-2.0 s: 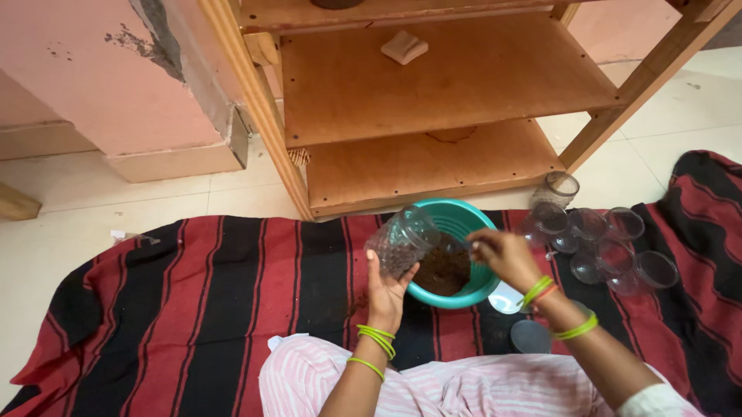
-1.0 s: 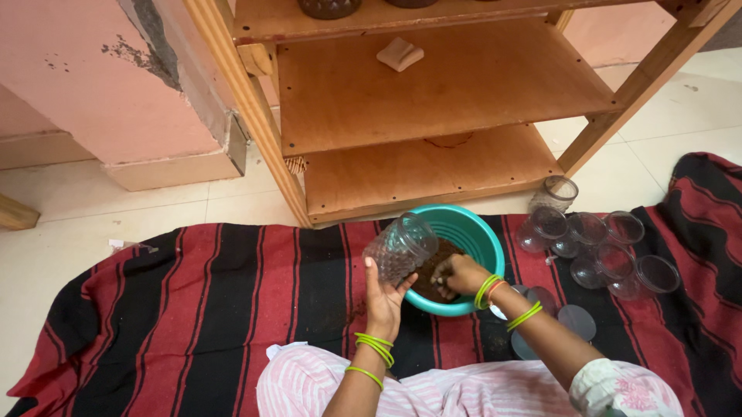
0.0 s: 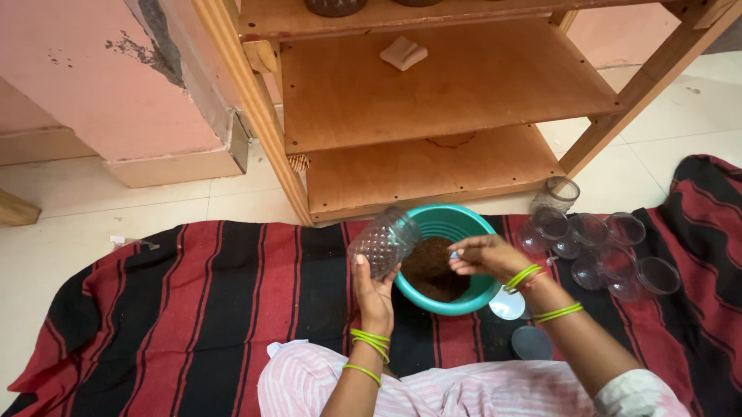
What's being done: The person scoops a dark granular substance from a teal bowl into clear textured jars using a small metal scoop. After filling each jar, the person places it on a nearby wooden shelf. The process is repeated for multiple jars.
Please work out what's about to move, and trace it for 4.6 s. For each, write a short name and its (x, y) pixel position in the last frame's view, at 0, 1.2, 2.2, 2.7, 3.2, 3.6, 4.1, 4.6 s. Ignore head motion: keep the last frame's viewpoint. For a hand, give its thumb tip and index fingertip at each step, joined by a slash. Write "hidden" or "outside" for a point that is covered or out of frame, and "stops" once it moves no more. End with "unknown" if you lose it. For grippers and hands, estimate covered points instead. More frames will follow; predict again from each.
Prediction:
clear textured jar: (385, 242) (396, 244) (387, 242) (389, 244) (402, 245) (411, 248) (397, 246) (394, 244)
small metal scoop: (448, 261) (459, 224) (425, 275) (436, 269) (470, 220) (433, 235) (460, 228) (437, 271)
left hand: (357, 260)/(367, 243) (362, 258)/(387, 241) (355, 260)/(382, 247) (360, 260)/(382, 245) (375, 260)/(382, 244) (377, 261)/(406, 247) (361, 261)/(395, 247) (361, 265)/(394, 252)
right hand: (461, 251)/(451, 250) (482, 233)/(475, 222) (432, 268)/(425, 268) (447, 257)/(440, 258) (493, 213)/(482, 210) (470, 254)/(449, 239) (484, 232)/(477, 223) (447, 277)/(437, 271)

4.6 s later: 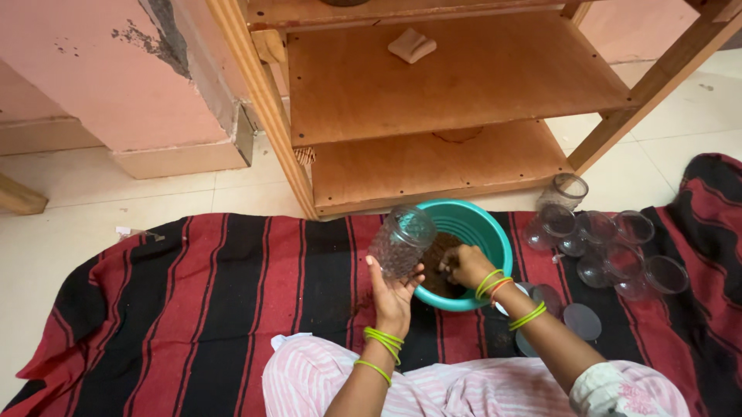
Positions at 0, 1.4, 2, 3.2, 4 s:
clear textured jar: (401, 241) (419, 243) (394, 240) (394, 239) (407, 240)
small metal scoop: (443, 269) (443, 228) (466, 213) (438, 272) (475, 213)
left hand: (368, 261)/(401, 248) (386, 253)/(413, 243) (359, 253)/(400, 243) (358, 255)/(396, 247) (375, 253)/(392, 241)
right hand: (453, 274)/(443, 268) (473, 236)/(460, 221) (493, 216)/(484, 209) (444, 265)/(435, 266) (497, 207)/(486, 204)

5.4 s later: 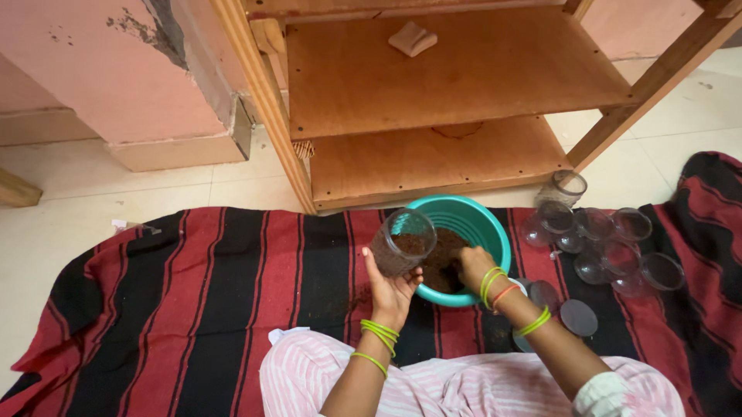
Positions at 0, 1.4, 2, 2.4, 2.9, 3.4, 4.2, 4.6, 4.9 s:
small metal scoop: (454, 265) (471, 210) (455, 223) (435, 257) (439, 270) (455, 250) (435, 226) (474, 208) (467, 260)
left hand: (362, 252)/(407, 249) (371, 253)/(392, 238) (369, 250)/(403, 237) (357, 256)/(399, 248) (360, 253)/(398, 246) (360, 252)/(389, 240) (380, 250)/(415, 240) (372, 252)/(420, 246) (362, 254)/(403, 248)
right hand: (458, 267)/(450, 260) (498, 202)/(485, 199) (486, 235)/(475, 219) (444, 252)/(433, 245) (444, 264)/(437, 266) (465, 246)/(457, 242) (468, 242)/(447, 231) (505, 213)/(503, 203) (477, 259)/(466, 252)

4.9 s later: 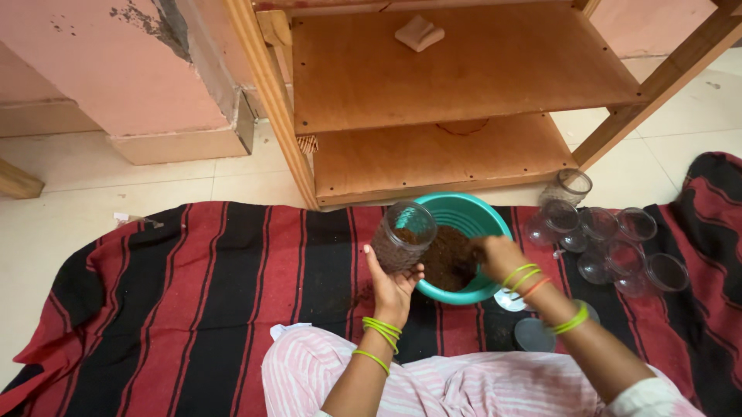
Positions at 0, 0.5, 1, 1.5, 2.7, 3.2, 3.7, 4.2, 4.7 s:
small metal scoop: (470, 257) (438, 265) (446, 249) (477, 203) (427, 247) (435, 256) (473, 205) (455, 203) (439, 258)
left hand: (365, 249)/(406, 244) (366, 251)/(410, 246) (359, 252)/(393, 241) (379, 246)/(406, 239) (354, 250)/(394, 244) (356, 250)/(394, 242) (368, 245)/(393, 235) (368, 244)/(411, 236) (360, 248)/(402, 243)
right hand: (480, 256)/(469, 249) (444, 259)/(436, 260) (460, 240)/(450, 240) (505, 197)/(492, 193) (430, 244)/(420, 236) (443, 248)/(434, 249) (497, 199)/(483, 195) (485, 213)/(474, 198) (450, 255)/(439, 249)

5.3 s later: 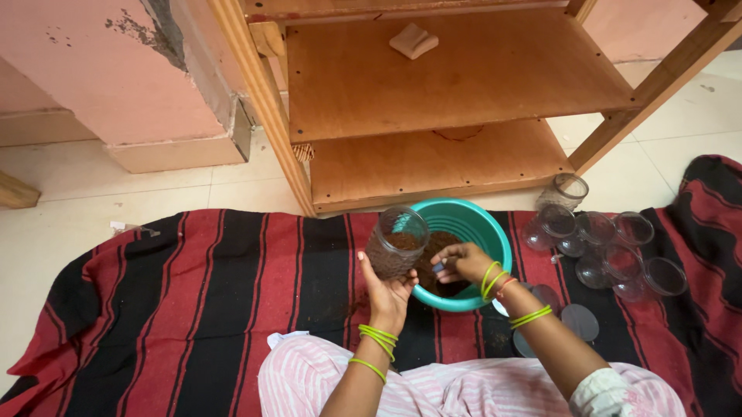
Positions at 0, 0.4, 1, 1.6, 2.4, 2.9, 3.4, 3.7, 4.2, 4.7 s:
clear textured jar: (397, 242) (394, 241) (411, 245) (400, 242) (396, 242) (402, 241) (401, 243) (407, 247) (426, 273) (418, 257)
small metal scoop: (438, 268) (461, 244) (427, 224) (464, 219) (437, 273) (466, 212) (467, 209) (467, 260) stops
left hand: (358, 256)/(399, 250) (360, 256)/(387, 246) (373, 254)/(410, 243) (363, 254)/(406, 249) (359, 257)/(399, 249) (366, 255)/(395, 244) (365, 253)/(415, 247) (368, 255)/(412, 252) (383, 255)/(422, 245) (376, 255)/(414, 247)
right hand: (443, 259)/(435, 262) (475, 235)/(464, 234) (463, 249)/(436, 227) (489, 222)/(478, 212) (450, 263)/(440, 264) (492, 205)/(478, 201) (495, 217)/(484, 205) (487, 241)/(485, 226) (504, 296)/(514, 269) (494, 311)/(500, 279)

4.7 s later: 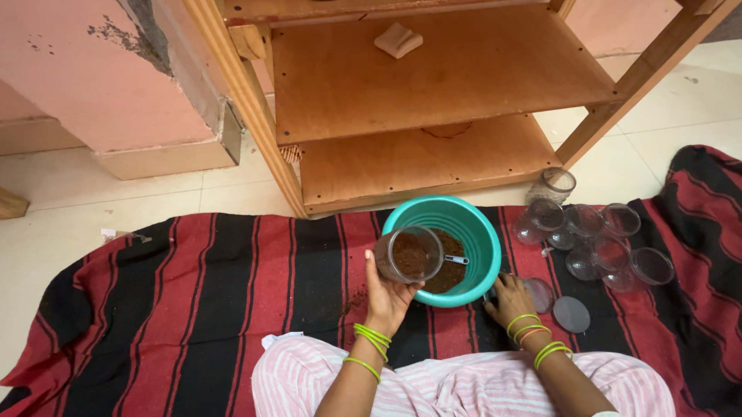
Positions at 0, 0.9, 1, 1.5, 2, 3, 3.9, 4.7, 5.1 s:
clear textured jar: (407, 255) (421, 253) (427, 257) (428, 259) (425, 261) (423, 261) (426, 272) (419, 270) (426, 261)
round grey jar lid: (500, 292) (504, 265) (493, 261) (459, 266) (454, 268) (453, 265) (448, 277) (436, 278) (454, 259)
left hand: (365, 254)/(403, 244) (380, 252)/(407, 242) (388, 253)/(412, 244) (393, 256)/(411, 243) (395, 258)/(407, 244) (400, 266)/(401, 243) (380, 260)/(406, 242) (382, 255)/(420, 253) (406, 271)/(392, 233)
right hand: (486, 305)/(491, 274) (501, 289)/(511, 242) (490, 285)/(502, 231) (467, 296)/(458, 235) (463, 298)/(452, 237) (459, 282)/(461, 229) (439, 296)/(439, 242) (425, 300)/(431, 244) (455, 242)/(453, 227)

